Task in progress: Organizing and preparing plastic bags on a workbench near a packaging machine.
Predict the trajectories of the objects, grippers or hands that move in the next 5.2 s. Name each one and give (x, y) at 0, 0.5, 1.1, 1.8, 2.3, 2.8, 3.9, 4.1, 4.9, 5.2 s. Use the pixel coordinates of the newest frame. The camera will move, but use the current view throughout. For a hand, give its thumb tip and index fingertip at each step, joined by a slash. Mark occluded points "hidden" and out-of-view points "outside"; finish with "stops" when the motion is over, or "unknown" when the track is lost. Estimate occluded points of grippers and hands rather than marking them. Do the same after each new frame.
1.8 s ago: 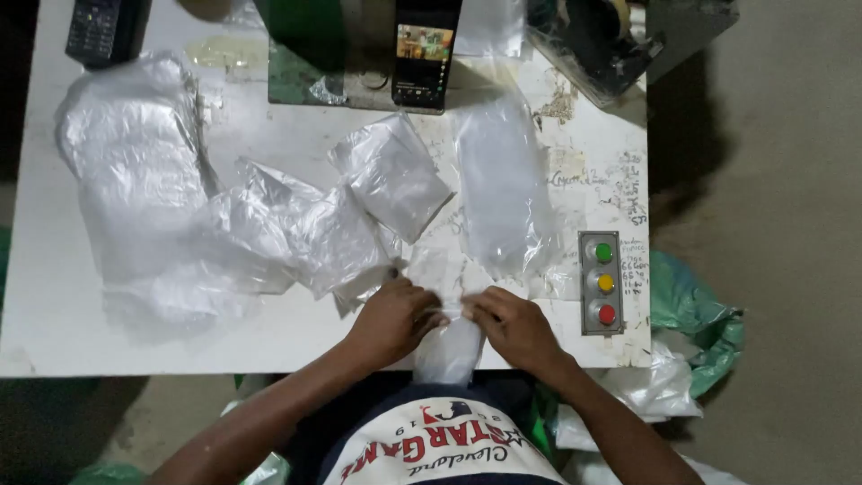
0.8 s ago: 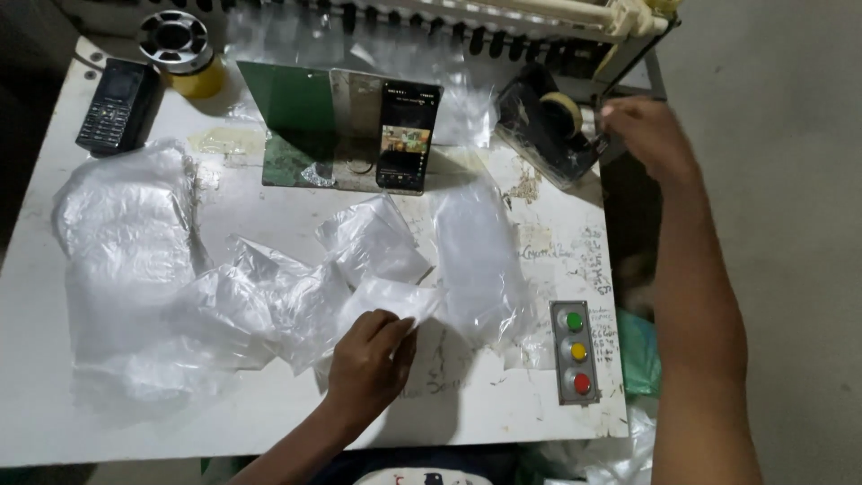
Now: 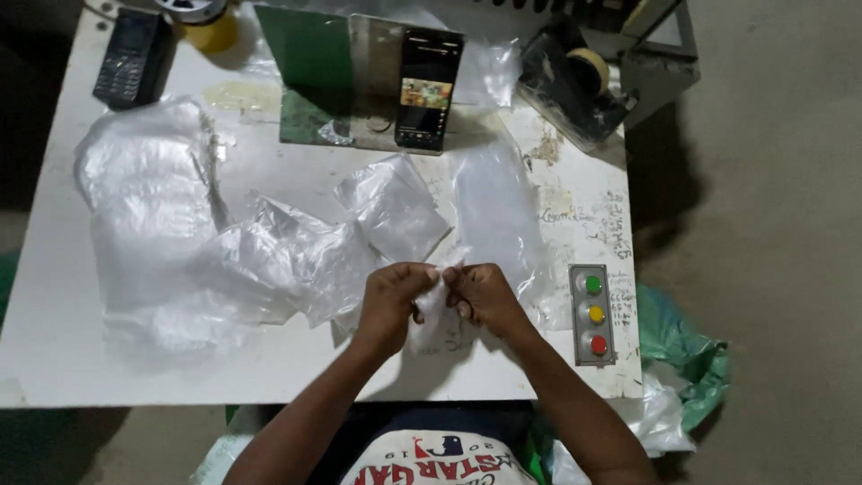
folded packet of plastic bags: (434, 307) (360, 251) stops
stack of clear plastic bags: (498, 218) (494, 227) (549, 255) (538, 240) (496, 261) (510, 268) (480, 306) (541, 294) (592, 303) (702, 313)
single clear plastic bag: hidden hidden hidden hidden hidden hidden (157, 304) (329, 275) (501, 277) (512, 286)
left hand: (438, 272)/(439, 277) (342, 257)/(301, 226) (442, 291)/(443, 289) (502, 249)/(523, 233) (472, 264)/(462, 230) (504, 238)/(496, 233) (132, 314)/(134, 323) (343, 285)/(357, 280) (469, 278)/(472, 269) (504, 257)/(500, 274)
right hand: (437, 276)/(451, 301) (490, 205)/(525, 174) (545, 269)/(551, 256) (566, 259)/(533, 234) (488, 328)/(510, 261) (500, 268)/(511, 252) (484, 309)/(490, 282) (540, 302)/(558, 295) (588, 309)/(585, 290) (680, 307)/(705, 313)

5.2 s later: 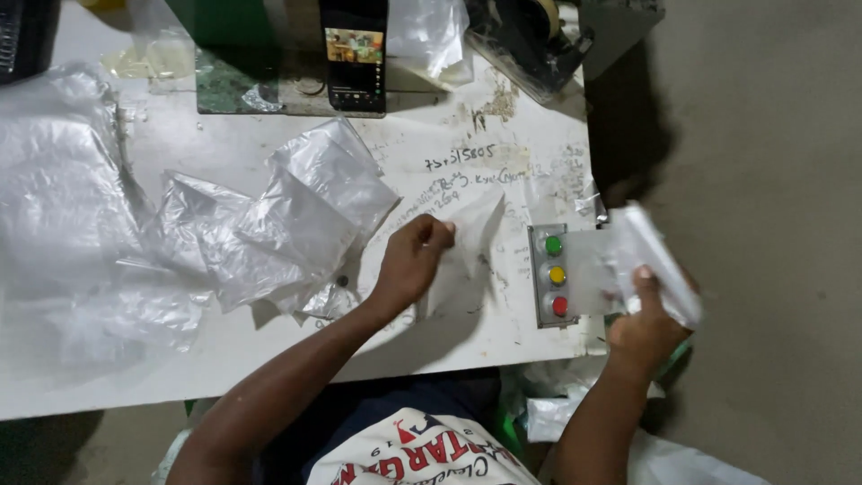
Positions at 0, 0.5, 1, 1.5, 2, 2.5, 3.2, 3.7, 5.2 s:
stack of clear plastic bags: (653, 267) (474, 277) (535, 262) (479, 261) (444, 233) (413, 189) (422, 239) (469, 274) (381, 221)
single clear plastic bag: (462, 253) (437, 278) (449, 278) (445, 262) (430, 222) (406, 185) (422, 231) (469, 274) (381, 221)
left hand: (451, 223)/(451, 242) (417, 240)/(427, 252) (413, 287)/(402, 282) (415, 257)/(416, 241) (419, 231)/(442, 221) (447, 239)/(446, 236) (427, 258)/(432, 220) (440, 255)/(446, 254) (403, 255)/(412, 258)
right hand: (634, 262)/(659, 266) (486, 282)/(472, 264) (527, 266)/(536, 248) (476, 269)/(480, 265) (438, 233)/(435, 220) (437, 205)/(444, 209) (438, 266)/(440, 224) (468, 311)/(463, 291) (570, 4)/(565, 51)

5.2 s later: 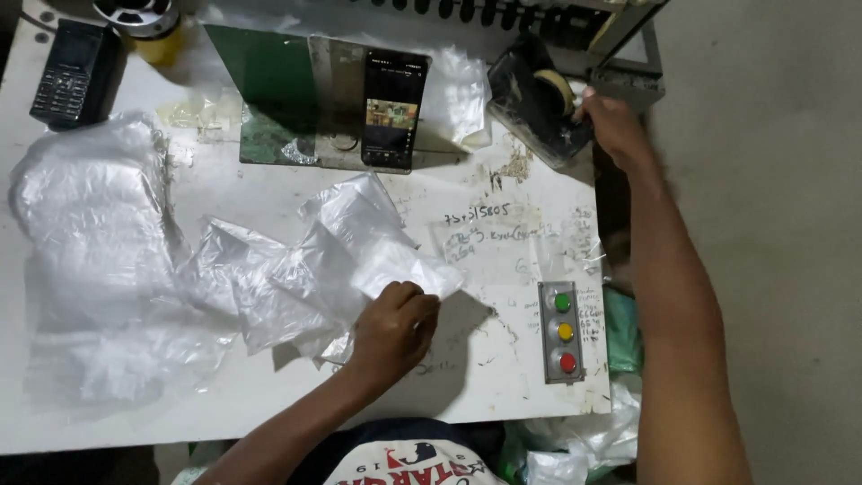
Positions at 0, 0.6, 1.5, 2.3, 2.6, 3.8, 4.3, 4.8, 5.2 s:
folded packet of plastic bags: (319, 273) (319, 273) (319, 273) (306, 268) (385, 269) (465, 341) (642, 403) hidden hidden
stack of clear plastic bags: (407, 272) (415, 275) (343, 235) (325, 259) (400, 275) (482, 349) (650, 403) hidden hidden
square packet of plastic bags: (357, 213) (357, 213) (340, 218) (322, 242) (395, 259) (479, 335) (648, 398) hidden hidden
shiny packet of plastic bags: (276, 307) (276, 307) (276, 307) (278, 270) (366, 259) (461, 338) (637, 401) hidden hidden
crinkled packet of plastic bags: (226, 260) (226, 260) (226, 260) (226, 260) (226, 260) (453, 357) (639, 411) hidden hidden
single clear plastic bag: (407, 272) (415, 275) (343, 235) (325, 259) (400, 275) (482, 349) (650, 403) hidden hidden
left hand: (425, 304)/(434, 308) (445, 305)/(449, 309) (267, 334)/(225, 332) (304, 286)/(274, 275) (365, 302)/(348, 273) (472, 323)/(442, 295) (399, 319)/(397, 302) (373, 320)/(374, 302) (318, 304)/(317, 280)
right hand: (585, 87)/(578, 125) (545, 226)/(540, 230) (336, 273)/(376, 203) (316, 281)/(317, 243) (381, 299)/(388, 267) (478, 357)/(488, 350) (642, 404)/(638, 398) unknown

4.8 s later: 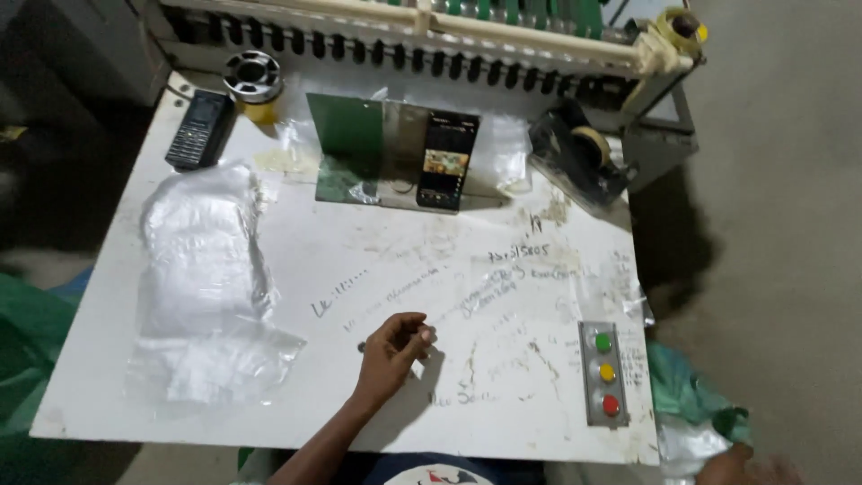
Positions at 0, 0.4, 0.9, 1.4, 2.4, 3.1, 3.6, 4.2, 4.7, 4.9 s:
loose transparent plastic bag: (505, 276) (503, 269) (383, 261) (383, 261) (383, 261) (371, 255) (334, 230) stops
bundle of clear plastic bags: (299, 124) (299, 124) (299, 124) (299, 124) (299, 124) (299, 124) (299, 124) (335, 99) (242, 125) (245, 240)
flat stack of clear plastic bags: (505, 151) (505, 151) (505, 151) (505, 151) (505, 151) (505, 151) (505, 151) (483, 125) (514, 195) (520, 230)
left hand: (426, 329)/(425, 315) (378, 310)/(378, 289) (323, 222)/(310, 208) (267, 62)/(290, 89) (275, 119)/(281, 133) (282, 115)/(284, 128) (249, 71)/(277, 108) (328, 101)/(320, 103) (242, 134)/(212, 144) (246, 266)/(223, 253)

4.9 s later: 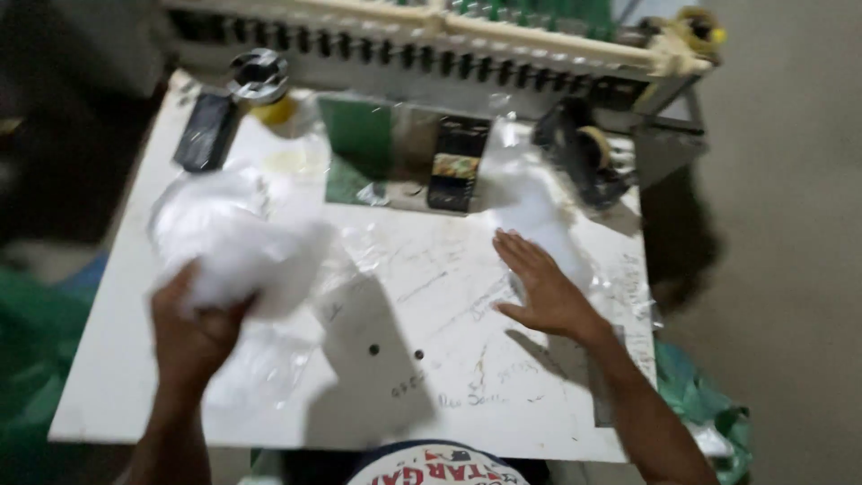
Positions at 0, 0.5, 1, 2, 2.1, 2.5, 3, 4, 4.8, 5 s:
loose transparent plastic bag: (353, 249) (291, 337) (397, 325) (416, 276) (412, 274) hidden hidden hidden hidden hidden
bundle of clear plastic bags: (256, 263) (383, 453) (437, 370) (418, 303) (420, 291) (434, 308) (435, 331) (468, 338) (480, 314) (432, 326)
thin clear plastic bag: hidden hidden hidden hidden hidden (258, 372) (255, 375) (405, 330) (429, 322) (416, 323)
left hand: (258, 291)/(235, 279) (367, 454)/(346, 450) (417, 338)/(416, 330) (408, 282)/(397, 264) (393, 265)/(364, 249) (421, 310)/(414, 301) (285, 388)/(278, 388) (377, 322)/(377, 329) (408, 306)/(395, 296) (425, 313)/(406, 309)
right hand: (497, 309)/(492, 244) (340, 315)/(344, 323) (420, 348)/(425, 337) (420, 335)/(416, 295) (425, 320)/(423, 287) (431, 333)/(447, 299) (447, 348)/(456, 314) (476, 361)/(478, 325) (495, 324)/(511, 309) (454, 332)/(461, 318)

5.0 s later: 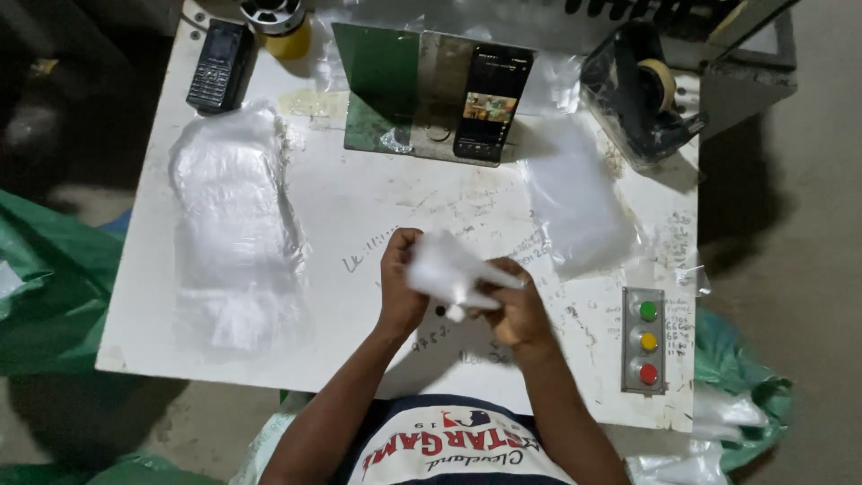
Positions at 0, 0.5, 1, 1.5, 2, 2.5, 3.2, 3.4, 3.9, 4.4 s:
bundle of clear plastic bags: (455, 273) (532, 243) (440, 297) (440, 242) (453, 232) (420, 251) (521, 276) (499, 265) (502, 280) (475, 271)
thin clear plastic bag: (438, 269) (445, 242) (428, 260) (434, 222) (409, 229) (417, 215) (408, 331) (393, 361) stops
thin clear plastic bag: hidden hidden hidden hidden hidden hidden hidden (235, 318) (335, 273) (452, 240)
left hand: (447, 259)/(428, 255) (405, 240)/(410, 240) (414, 221)/(403, 235) (399, 238)/(408, 232) (416, 258)/(405, 245) (406, 255)/(403, 242) (407, 367)/(415, 339) (286, 321)/(277, 318) (340, 285)/(347, 271) (410, 230)/(421, 246)
right hand: (478, 281)/(486, 266) (552, 260)/(572, 251) (461, 298)/(425, 240) (474, 270)/(450, 245) (468, 258)/(472, 235) (445, 260)/(424, 249) (536, 302)/(527, 269) (517, 283)/(512, 256) (507, 294)/(515, 270) (506, 302)/(473, 274)

